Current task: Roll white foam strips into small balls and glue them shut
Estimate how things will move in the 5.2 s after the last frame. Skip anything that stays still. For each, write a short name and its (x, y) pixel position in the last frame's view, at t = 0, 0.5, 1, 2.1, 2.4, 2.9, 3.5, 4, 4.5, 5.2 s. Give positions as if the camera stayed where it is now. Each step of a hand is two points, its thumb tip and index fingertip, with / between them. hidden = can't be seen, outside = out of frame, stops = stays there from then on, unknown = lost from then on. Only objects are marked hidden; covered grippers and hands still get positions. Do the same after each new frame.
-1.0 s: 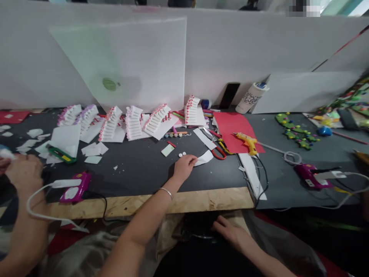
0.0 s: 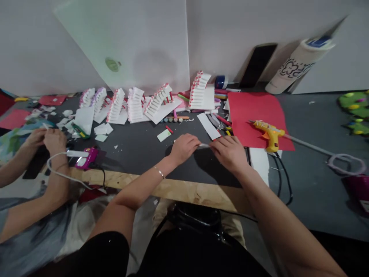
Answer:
white foam strip: (204, 145) (197, 151) (200, 148) (200, 149) (203, 150) (198, 148) (203, 146) (196, 157) stops
left hand: (199, 144)/(199, 145) (187, 151)/(187, 153) (185, 149)/(186, 150) (197, 143)/(198, 141) (204, 145)/(204, 147) (191, 141)/(192, 139) (194, 144)/(196, 145) (186, 160)/(186, 161) (182, 160)/(180, 162) (182, 156)/(176, 161)
right hand: (212, 145)/(210, 147) (211, 152)/(207, 153) (210, 153)/(212, 151) (210, 148)/(205, 150) (208, 149)/(202, 149) (208, 150)/(206, 147) (210, 148)/(207, 149) (211, 158)/(209, 162) (212, 161)/(211, 162) (212, 158)/(216, 162)

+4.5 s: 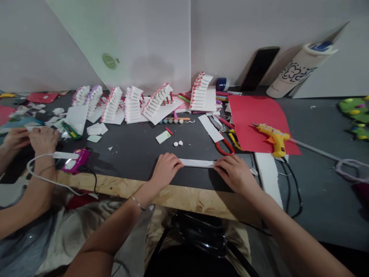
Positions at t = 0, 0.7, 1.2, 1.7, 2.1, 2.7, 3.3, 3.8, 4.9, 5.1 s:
left hand: (183, 165)/(180, 167) (183, 161)/(176, 165) (181, 159)/(181, 157) (207, 184)/(204, 163) (206, 186)/(201, 165) (204, 187)/(199, 165) (195, 171)/(195, 167) (201, 164)/(196, 165) (189, 162)/(187, 163) (188, 163)/(184, 163)
right hand: (215, 166)/(214, 168) (215, 163)/(219, 167) (215, 162)/(220, 167) (216, 162)/(219, 165) (216, 162)/(221, 165) (210, 175)/(201, 169) (210, 168)/(208, 168) (210, 165)/(210, 164) (214, 166)/(214, 167) (214, 167)/(217, 169)

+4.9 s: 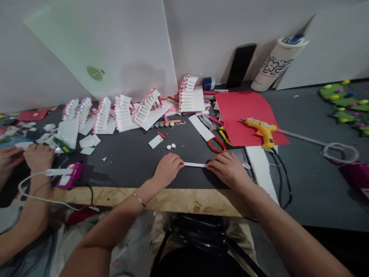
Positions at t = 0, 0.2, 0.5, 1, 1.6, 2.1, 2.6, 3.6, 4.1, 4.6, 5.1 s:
white foam strip: (195, 165) (195, 165) (194, 165) (195, 165) (196, 165) (199, 159) (201, 159) (199, 163) (198, 164) stops
left hand: (183, 165)/(182, 166) (183, 165)/(179, 165) (181, 164)/(177, 166) (181, 164)/(175, 166) (180, 165)/(180, 166) (184, 156)/(189, 154) (193, 158)/(192, 161) (191, 165)/(189, 167) (189, 165)/(185, 166) (184, 166)/(181, 167) (180, 165)/(177, 166)
right hand: (208, 166)/(208, 167) (209, 166)/(212, 168) (208, 166)/(213, 168) (210, 165)/(215, 169) (210, 165)/(212, 167) (216, 159)/(215, 162) (212, 159)/(208, 158) (209, 164)/(211, 166) (211, 163)/(213, 167) (211, 164)/(215, 167) (210, 162)/(215, 162)

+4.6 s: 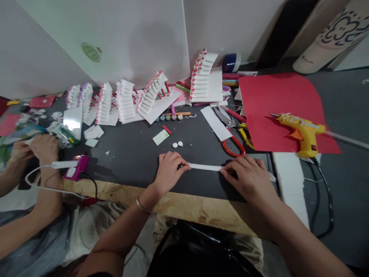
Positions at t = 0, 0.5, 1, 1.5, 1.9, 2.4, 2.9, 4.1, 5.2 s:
white foam strip: (205, 167) (205, 167) (204, 167) (217, 172) (216, 170) (194, 178) (171, 189) (187, 162) (184, 165)
left hand: (190, 167)/(187, 168) (186, 166)/(183, 167) (187, 168)/(185, 170) (192, 181)/(196, 180) (199, 186)/(201, 190) (183, 195)/(189, 194) (166, 191)/(169, 181) (187, 147)/(188, 148) (182, 145)/(188, 147)
right hand: (223, 169)/(227, 173) (222, 168)/(228, 166) (224, 171)/(225, 173) (234, 172)/(241, 162) (242, 174)/(242, 156) (185, 210)/(186, 188) (161, 202)/(179, 195) (186, 169)/(192, 173) (185, 169)/(193, 173)

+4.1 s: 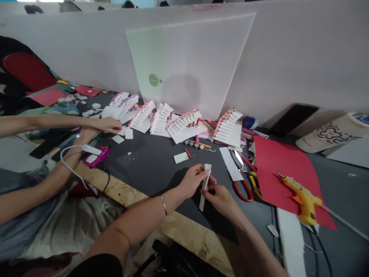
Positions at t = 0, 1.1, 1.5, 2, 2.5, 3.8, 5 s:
white foam strip: (205, 185) (203, 186) (212, 185) (196, 192) (195, 193) (197, 192) (194, 193)
left hand: (212, 172)/(209, 173) (211, 169)/(210, 172) (206, 168)/(201, 167) (188, 184)/(191, 187) (186, 186)/(185, 190) (187, 186)/(186, 188) (182, 194)/(184, 195)
right hand: (201, 191)/(205, 197) (201, 191)/(206, 198) (211, 191)/(213, 200) (205, 201)/(204, 198) (207, 197)/(204, 197) (209, 195)/(208, 197) (211, 207)/(201, 199)

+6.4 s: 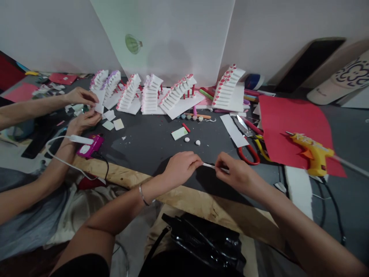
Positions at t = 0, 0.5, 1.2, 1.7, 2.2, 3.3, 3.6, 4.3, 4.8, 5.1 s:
white foam strip: (209, 165) (207, 166) (211, 167) (214, 162) (213, 166) (215, 157) (217, 157) (223, 155) stops
left hand: (202, 163)/(200, 167) (196, 164)/(198, 166) (204, 167)/(203, 172) (207, 162)/(205, 172) (208, 166)/(205, 176) (212, 161)/(215, 161) (211, 161)/(215, 159) (220, 158)/(220, 159) stops
right hand: (219, 170)/(219, 170) (217, 169)/(210, 170) (219, 168)/(215, 170) (220, 164)/(218, 158) (223, 164)/(224, 165) (222, 157)/(222, 162) (224, 156)/(223, 162) (231, 154)/(231, 157) (232, 153)/(232, 147) (236, 151)/(233, 150)

